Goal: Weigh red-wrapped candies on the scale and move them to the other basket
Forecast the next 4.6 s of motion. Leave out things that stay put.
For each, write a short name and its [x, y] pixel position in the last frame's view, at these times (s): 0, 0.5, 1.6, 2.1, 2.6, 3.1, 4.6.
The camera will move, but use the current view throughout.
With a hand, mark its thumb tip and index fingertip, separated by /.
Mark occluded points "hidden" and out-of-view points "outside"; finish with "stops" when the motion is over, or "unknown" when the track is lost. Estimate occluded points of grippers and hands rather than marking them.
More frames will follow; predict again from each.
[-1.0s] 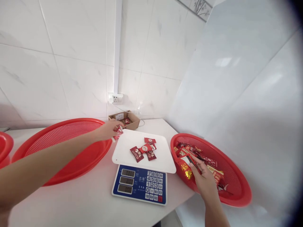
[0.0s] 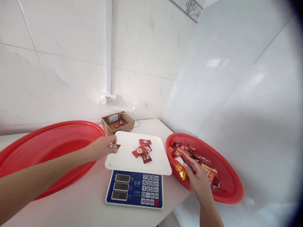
dark red candy packet: [114, 146] hidden hidden hidden hidden [47, 168] [47, 168]
red candy packet with round logo: [139, 151] [140, 151] hidden hidden hidden [56, 163] [56, 163]
dark red candy packet with white label: [147, 148] [147, 148] [144, 149] [122, 143] [55, 166] stops
large red and gold snack packet: [182, 168] [182, 167] [182, 167] [183, 169] [181, 167] [182, 168] [178, 162]
left hand: [116, 149]/[114, 146] [136, 151]/[135, 143] [142, 152]/[142, 145] [123, 145]/[127, 142] [118, 147]/[124, 143] [149, 157]/[152, 151] [82, 165]/[93, 154]

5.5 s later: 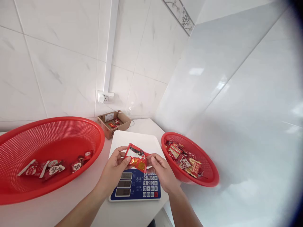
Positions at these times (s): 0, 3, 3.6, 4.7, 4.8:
large red and gold snack packet: [136, 158] [135, 149] stops
red candy packet with white lettering: hidden hidden [157, 152] [144, 160] [143, 161]
left hand: [132, 154]/[129, 148] [126, 153]/[124, 148] stops
right hand: [150, 157]/[146, 161] [183, 146]/[182, 144] [155, 155]/[152, 146] [143, 157]/[139, 156] [143, 157]/[139, 157]

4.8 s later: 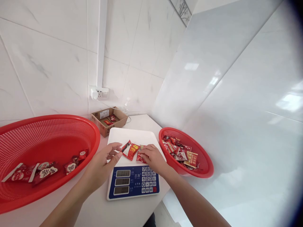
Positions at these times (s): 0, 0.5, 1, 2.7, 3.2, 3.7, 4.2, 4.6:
red candy packet with white lettering: [142, 158] [143, 157] [143, 156] [141, 149] stops
pink and white candy packet: hidden hidden hidden hidden hidden hidden [181, 144] [187, 139]
right hand: [141, 154]/[137, 154] [148, 149]/[143, 148] [140, 159]/[137, 146] [169, 153]/[170, 151] [170, 151]/[172, 149] [182, 139]/[182, 142] [187, 139]/[189, 138] [193, 140]/[196, 138]

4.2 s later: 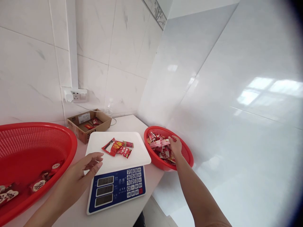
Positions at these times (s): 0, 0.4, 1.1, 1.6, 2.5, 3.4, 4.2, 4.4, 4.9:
pink and white candy packet: [165, 142] [170, 137] [134, 152] [135, 152] [133, 153] [133, 153] [133, 158] [136, 155] [136, 155]
pink and white candy packet: hidden hidden [136, 156] [135, 163] hidden [126, 161] stops
crimson and gold candy packet: hidden hidden [144, 152] [145, 157] [131, 161] [114, 163] stops
left hand: [102, 162]/[101, 157] [101, 162]/[100, 157] [96, 160]/[97, 154] [93, 158]/[94, 152] [94, 159]/[96, 153] [93, 159]/[95, 153] [93, 158]/[94, 152] [92, 158]/[93, 152] [96, 159]/[98, 154]
right hand: [170, 136]/[171, 135] [175, 137]/[177, 134] [137, 152]/[138, 147] [138, 156]/[142, 149] [129, 160]/[128, 159] [139, 162]/[139, 159] [131, 166]/[130, 158] [148, 156]/[148, 149] [155, 154]/[154, 157]

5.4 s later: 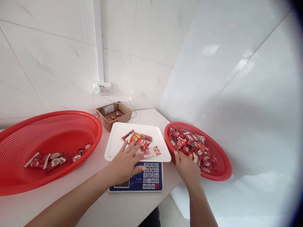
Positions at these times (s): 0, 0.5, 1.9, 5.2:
left hand: [146, 169]/[146, 157] [160, 155]/[158, 144] [148, 150]/[146, 136] unknown

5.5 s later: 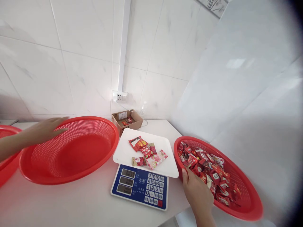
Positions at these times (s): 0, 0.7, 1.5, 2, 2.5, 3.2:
large red and gold snack packet: [138, 143] [138, 146] [84, 149] stops
red candy packet with white lettering: [147, 151] [147, 151] [147, 151] [144, 152] [113, 140] [102, 140]
left hand: [78, 126]/[77, 118] [143, 140]/[143, 135] [144, 152]/[146, 148] [146, 154]/[145, 149] [117, 135]/[114, 137] [147, 159]/[147, 155]

